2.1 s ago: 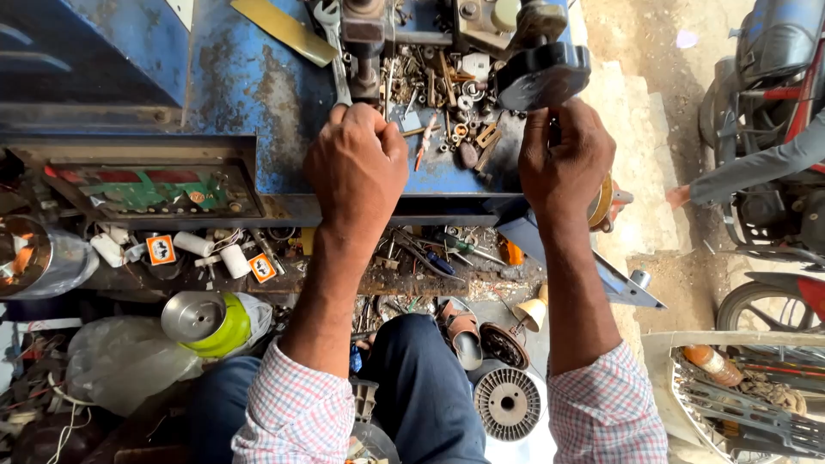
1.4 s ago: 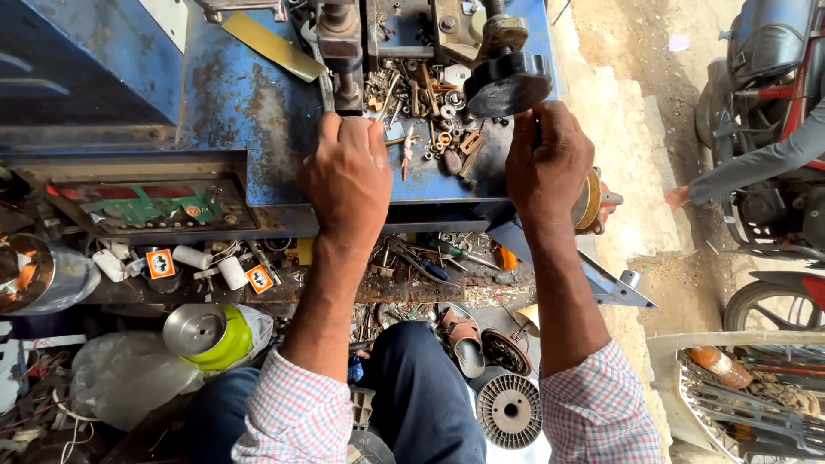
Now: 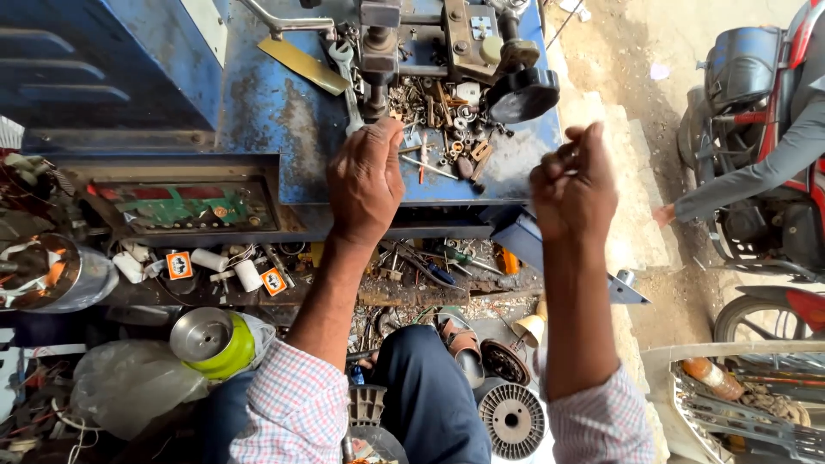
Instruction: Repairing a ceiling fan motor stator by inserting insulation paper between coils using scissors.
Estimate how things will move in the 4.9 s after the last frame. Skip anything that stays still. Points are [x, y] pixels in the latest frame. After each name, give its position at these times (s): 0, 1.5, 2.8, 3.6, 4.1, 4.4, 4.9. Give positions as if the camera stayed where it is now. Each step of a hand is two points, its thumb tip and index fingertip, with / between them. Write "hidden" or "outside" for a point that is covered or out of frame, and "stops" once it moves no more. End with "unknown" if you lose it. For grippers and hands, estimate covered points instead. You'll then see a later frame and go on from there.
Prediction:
pile of small nuts, bolts and washers: [441, 119] [466, 143] [459, 132] [459, 132] [459, 132] [413, 121] [406, 116]
left hand: [396, 132]/[395, 121] [451, 126]/[442, 104] [467, 21]/[454, 23] [449, 24]/[438, 25] [468, 211]/[450, 162] [507, 189]/[457, 115] [506, 171]/[454, 125]
right hand: [602, 129]/[576, 138] [559, 116]/[549, 118] [554, 109]/[545, 116] stops

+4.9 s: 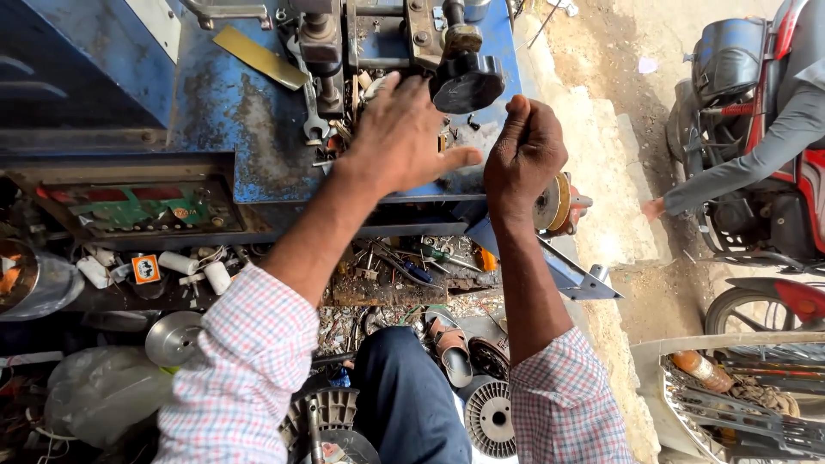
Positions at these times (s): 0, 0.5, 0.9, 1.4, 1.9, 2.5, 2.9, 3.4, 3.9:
pile of small nuts, bolts and washers: [367, 110] [381, 112] [360, 118] [358, 115] [390, 111] stops
left hand: [477, 166]/[426, 119] [493, 139]/[497, 101] [455, 142]/[455, 133] [457, 121]/[463, 108] [402, 157]/[403, 156] [346, 138]/[299, 103] [258, 98]/[235, 70] [261, 69]/[271, 58] [291, 38]/[300, 37]
right hand: [521, 98]/[514, 110] [537, 100]/[522, 109] [536, 102]/[522, 109] [534, 101]/[521, 107] [535, 98]/[521, 110] [479, 101]/[484, 110] [483, 102]/[489, 113] [481, 105]/[488, 115] [488, 105]/[486, 106]

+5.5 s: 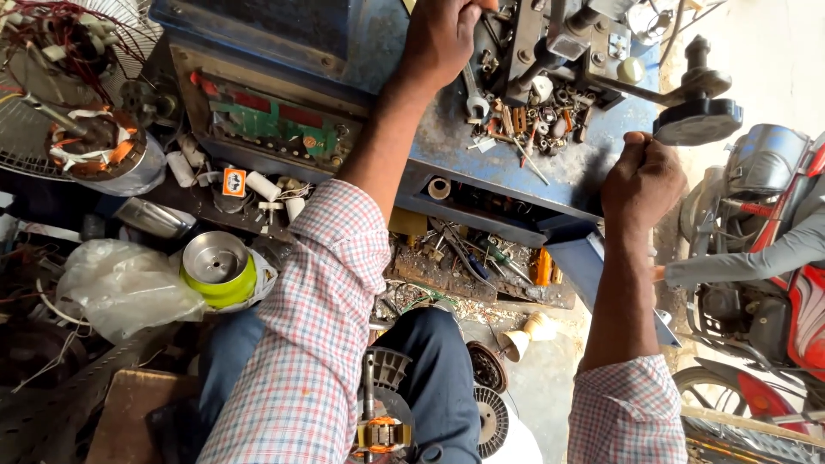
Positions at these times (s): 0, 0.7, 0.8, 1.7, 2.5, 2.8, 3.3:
steel open-ended spanner: [470, 82] [470, 82] [470, 82] [470, 82] [470, 82] [470, 82] [464, 109]
left hand: [480, 1]/outside outside [442, 29]/[433, 12] [366, 337]/[367, 323] [461, 325]/[459, 298] [439, 76]/[405, 16] [475, 47]/[479, 11]
right hand: [640, 133]/[632, 141] [661, 136]/[635, 149] [654, 135]/[629, 151] [550, 257]/[524, 259] [575, 283]/[559, 292] [672, 171]/[653, 174] [637, 164]/[632, 168]

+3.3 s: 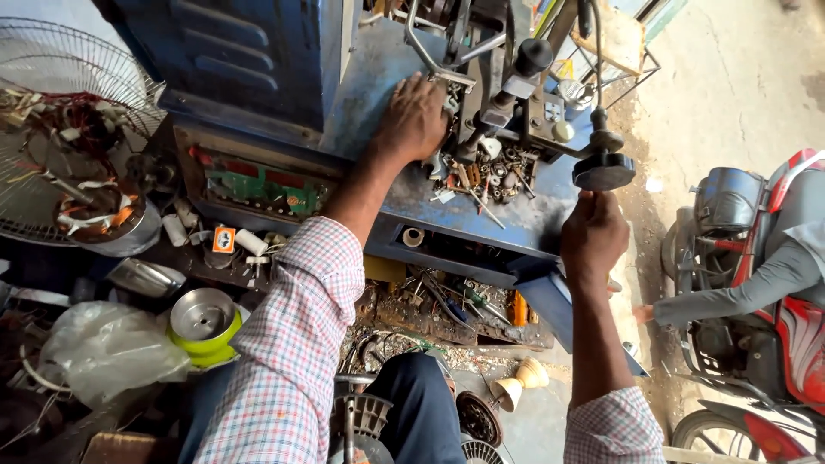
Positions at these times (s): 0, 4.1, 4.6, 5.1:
steel open-ended spanner: [436, 157] hidden [414, 122] [414, 122]
right hand: [589, 190]/[586, 195] outside/[545, 435] outside unknown

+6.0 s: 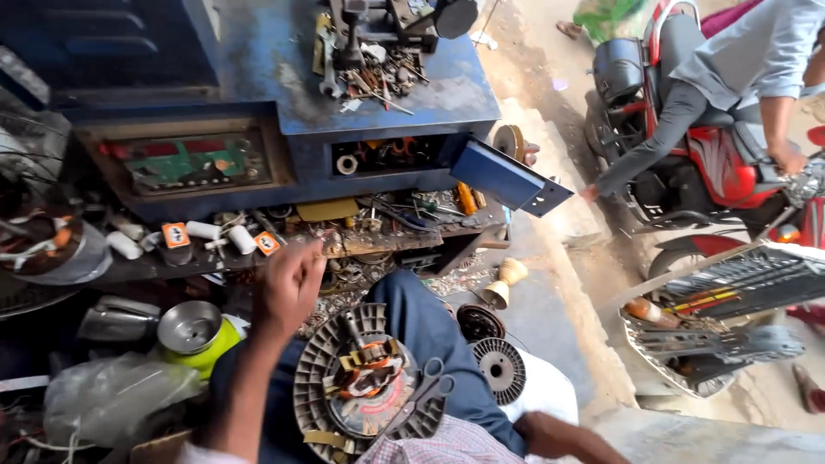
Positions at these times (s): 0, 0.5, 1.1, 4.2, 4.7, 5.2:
left hand: [321, 259]/[318, 249] [400, 64]/[403, 67] [392, 71]/[386, 75] [282, 305]/[290, 292] [280, 305]/[290, 290] [266, 327]/[272, 313]
right hand: [518, 441]/[520, 433] [483, 259]/[489, 268] [430, 77]/[438, 79] unknown

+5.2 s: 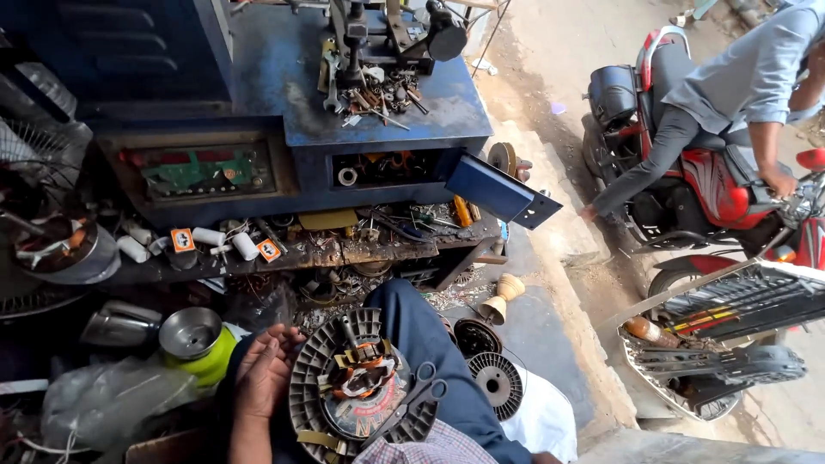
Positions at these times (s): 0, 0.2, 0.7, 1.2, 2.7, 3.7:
left hand: [273, 340]/[279, 326] [269, 345]/[275, 331] [264, 357]/[270, 344] [383, 162]/[381, 144] [378, 82]/[376, 95] [308, 80]/[313, 90]
right hand: outside/[522, 453] [526, 405]/[512, 393] [433, 114]/[444, 79] [420, 98]/[440, 79] [428, 95]/[443, 76] [432, 81]/[460, 53]

